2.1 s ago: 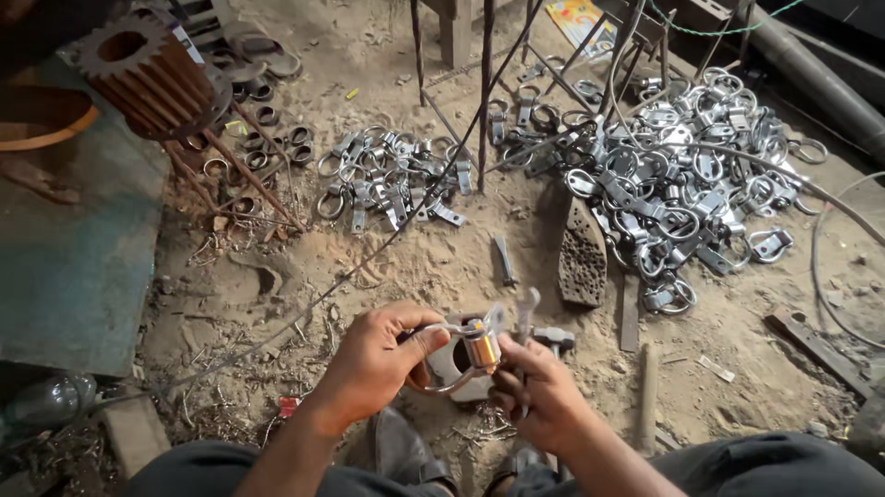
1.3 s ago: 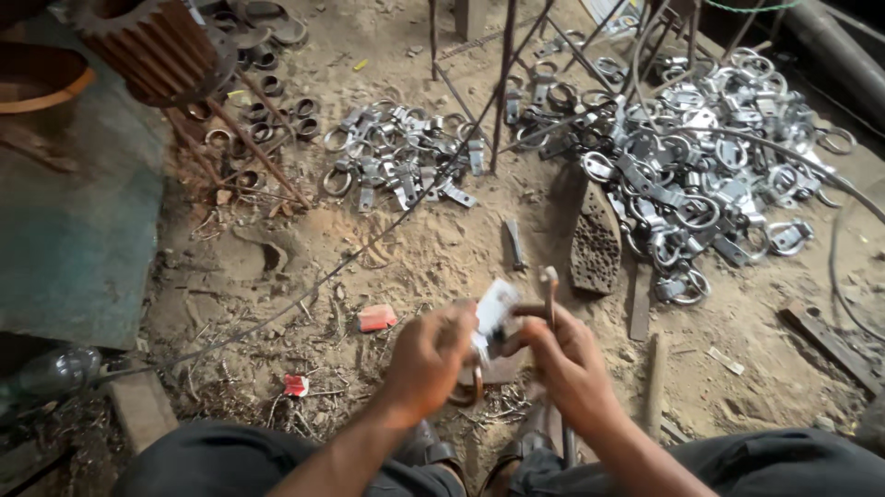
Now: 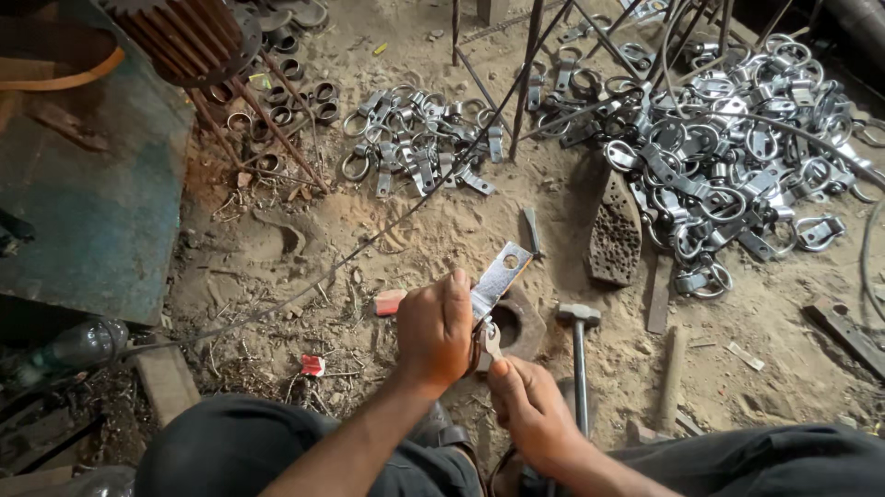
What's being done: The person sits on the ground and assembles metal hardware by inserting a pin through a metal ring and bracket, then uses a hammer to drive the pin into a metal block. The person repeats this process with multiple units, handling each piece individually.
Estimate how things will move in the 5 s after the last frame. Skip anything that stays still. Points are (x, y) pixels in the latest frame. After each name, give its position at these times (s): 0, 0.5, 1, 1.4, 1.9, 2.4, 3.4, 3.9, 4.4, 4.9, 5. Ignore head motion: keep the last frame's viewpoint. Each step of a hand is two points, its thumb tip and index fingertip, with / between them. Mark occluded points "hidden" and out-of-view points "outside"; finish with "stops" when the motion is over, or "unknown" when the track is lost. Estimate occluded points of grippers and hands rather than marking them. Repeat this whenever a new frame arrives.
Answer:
small open-end wrench: (495, 362) (499, 358) (519, 331) (518, 344) (518, 349) (494, 355) (526, 303) (537, 298) (497, 346) (552, 306) (532, 314)
steel ring and bracket assembly: (485, 297) (486, 293) (477, 318) (479, 324) (488, 315) (480, 296) (479, 276) (490, 295) (486, 361) hidden hidden
left hand: (459, 275)/(464, 308) (462, 265)/(467, 299) (463, 273)/(467, 308) (467, 282)/(467, 317) (473, 277)/(474, 313) (462, 266)/(464, 296) (479, 271)/(484, 278) (484, 301)/(485, 252) (466, 304)/(462, 277) (474, 330)/(472, 306) (475, 339)/(474, 316)
right hand: (498, 360)/(502, 398) (511, 360)/(507, 401) (511, 335)/(537, 341) (506, 350)/(530, 358) (509, 349)/(523, 366) (497, 350)/(503, 390) (510, 309)/(495, 322) (522, 303)/(511, 316) (492, 357)/(494, 364) (531, 304)/(521, 304) (515, 312)/(506, 313)

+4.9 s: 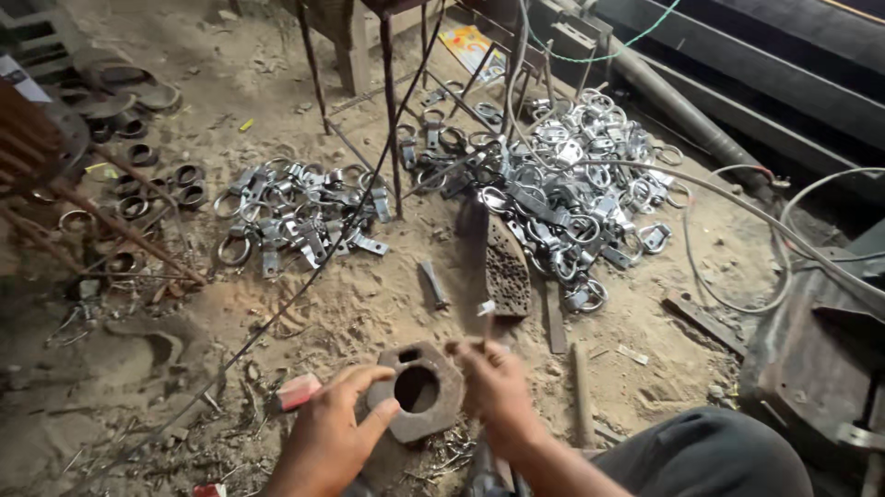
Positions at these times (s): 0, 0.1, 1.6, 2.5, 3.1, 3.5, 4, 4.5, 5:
small open-end wrench: (488, 342) (466, 359) (428, 388) (433, 388) (431, 384) (425, 382) (422, 376) (425, 376) (437, 373)
left hand: (396, 403)/(387, 369) (399, 414)/(392, 381) (388, 447)/(380, 409) (377, 414)/(376, 397) (353, 431)/(363, 374) (320, 435)/(316, 390) (329, 413)/(317, 377) (343, 387)/(337, 353) (345, 318)/(348, 319)
right hand: (462, 347)/(451, 350) (445, 363)/(433, 366) (412, 404)/(403, 406) (417, 404)/(407, 404) (415, 402)/(404, 406) (408, 397)/(398, 401) (406, 393)/(396, 395) (411, 391)/(401, 393) (422, 390)/(413, 392)

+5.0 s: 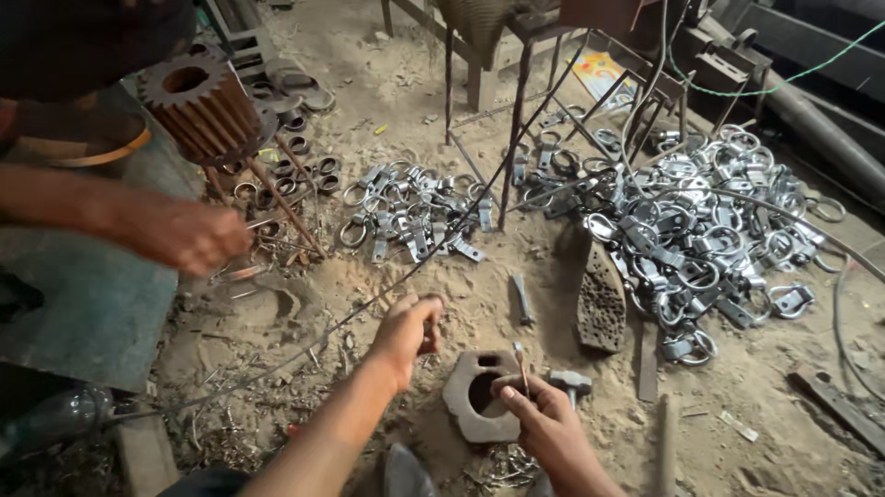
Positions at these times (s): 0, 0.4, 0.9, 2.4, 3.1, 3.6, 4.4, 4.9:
small open-end wrench: (524, 378) (529, 369) (520, 351) (523, 349) (576, 396) (563, 398) (538, 403) (540, 406)
steel ring and bracket assembly: hidden hidden hidden hidden (554, 366) (520, 405) (490, 377) (503, 391)
left hand: (442, 296)/(444, 298) (479, 284)/(480, 288) (465, 284)/(458, 293) (460, 191)/(467, 203) (546, 368)/(546, 396) (489, 391)/(514, 403) (471, 365)/(489, 377) (492, 377)/(496, 392)
right hand: (505, 391)/(495, 392) (512, 381)/(500, 381) (500, 357)/(491, 360) (500, 346)/(495, 350) (577, 369)/(549, 385) (524, 435)/(515, 424) (506, 418)/(502, 413) (517, 429)/(513, 434)

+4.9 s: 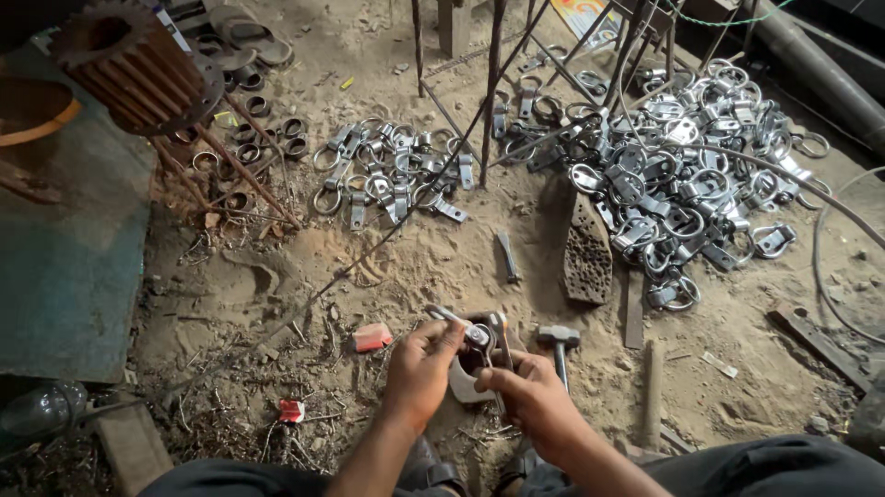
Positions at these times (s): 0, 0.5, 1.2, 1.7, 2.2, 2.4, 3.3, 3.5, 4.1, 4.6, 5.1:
small open-end wrench: (506, 351) (506, 353) (476, 368) (457, 387) (457, 392) (461, 389) (482, 393) (485, 365) (449, 395) (456, 396) (491, 388)
steel ring and bracket assembly: (470, 338) (473, 333) (418, 355) (424, 354) (428, 356) (429, 357) (440, 366) (409, 350) (414, 350) (423, 348) (446, 368)
left hand: (457, 326)/(463, 341) (440, 317)/(474, 338) (384, 315)/(399, 334) (389, 316)/(405, 339) (407, 311)/(419, 322) (412, 313)/(422, 328) (444, 322)/(449, 347) (384, 298)/(401, 310) (397, 314)/(406, 322) (414, 305)/(415, 328) (460, 326)/(469, 330)
right hand: (484, 374)/(481, 379) (499, 371)/(485, 382) (482, 371)/(462, 374) (463, 396)/(458, 385) (463, 395)/(458, 375) (468, 396)/(461, 373) (471, 399)/(496, 388) (479, 372)/(483, 386) (462, 405)/(452, 428) (463, 402)/(465, 427) (504, 394)/(502, 393)

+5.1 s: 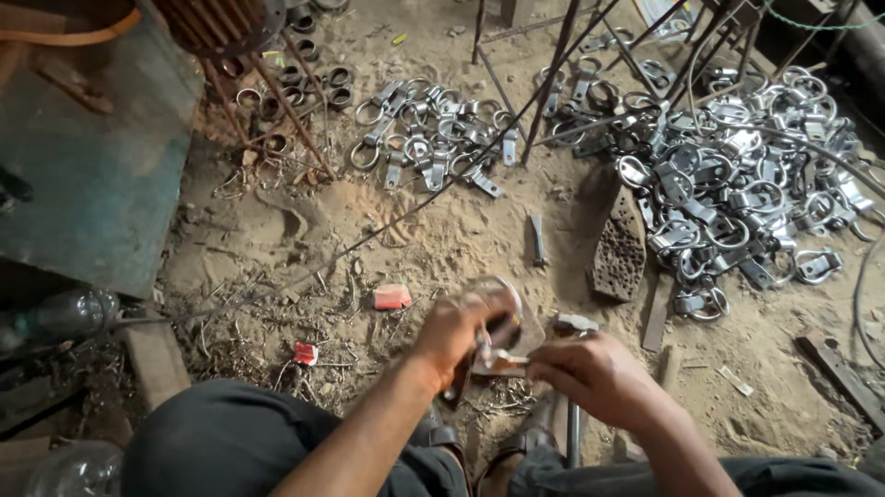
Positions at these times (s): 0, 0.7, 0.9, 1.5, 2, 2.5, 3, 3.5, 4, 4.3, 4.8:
small open-end wrench: (523, 363) (487, 361) (493, 360) (537, 338) (521, 329) (519, 331) (490, 365) (497, 369) (512, 357) (533, 338) (523, 332)
steel ring and bracket assembly: (483, 335) (463, 312) (469, 305) (468, 316) (478, 331) (478, 332) (465, 322) (474, 321) (473, 330) stops
left hand: (506, 295)/(510, 301) (450, 279)/(453, 297) (469, 288)/(466, 305) (465, 258)/(466, 298) (457, 280)/(478, 303) (449, 274)/(471, 317) (404, 285)/(443, 314) (420, 295)/(463, 328) (436, 266)/(459, 308) (431, 270)/(458, 312) (436, 285)/(469, 325)
right hand: (537, 371)/(533, 370) (499, 360)/(493, 397) (507, 362)/(505, 396) (535, 347)/(543, 360) (498, 346)/(497, 356) (495, 346)/(499, 356) (502, 362)/(499, 410) (508, 366)/(513, 414) (514, 357)/(533, 377) (492, 368)/(502, 357) (495, 349)/(489, 350)

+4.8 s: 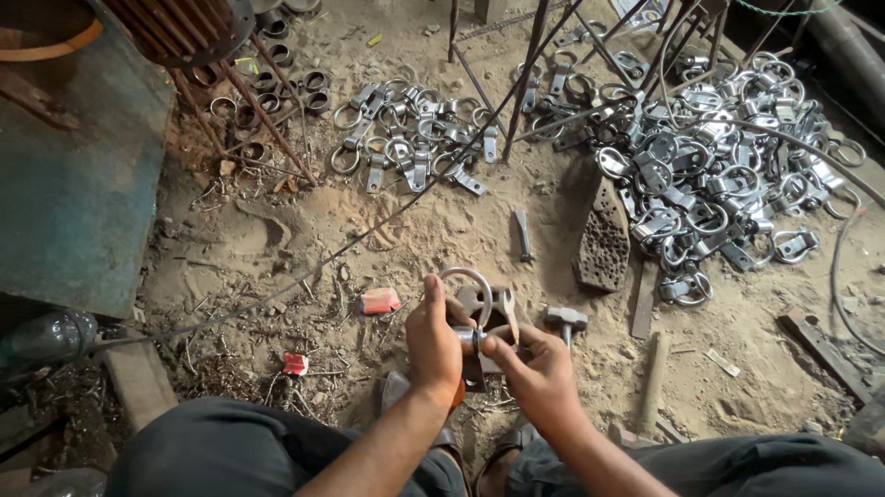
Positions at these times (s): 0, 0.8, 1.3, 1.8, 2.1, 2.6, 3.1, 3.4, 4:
steel ring and bracket assembly: (467, 329) (468, 328) (466, 326) (469, 324) (461, 330) (452, 335) stops
left hand: (425, 281)/(460, 319) (426, 282)/(458, 320) (426, 281)/(456, 318) (429, 284)/(459, 321) (418, 289)/(445, 323) (410, 299)/(434, 335) (406, 299)/(431, 334) (415, 301)/(442, 334) (415, 298)/(441, 327)
right hand: (486, 342)/(481, 343) (490, 335)/(486, 339) (490, 344)/(488, 336) (485, 345)/(492, 332) (487, 348)/(492, 333) (477, 359)/(484, 337) (475, 361)/(483, 340) (472, 360)/(481, 338) (471, 351)/(477, 335)

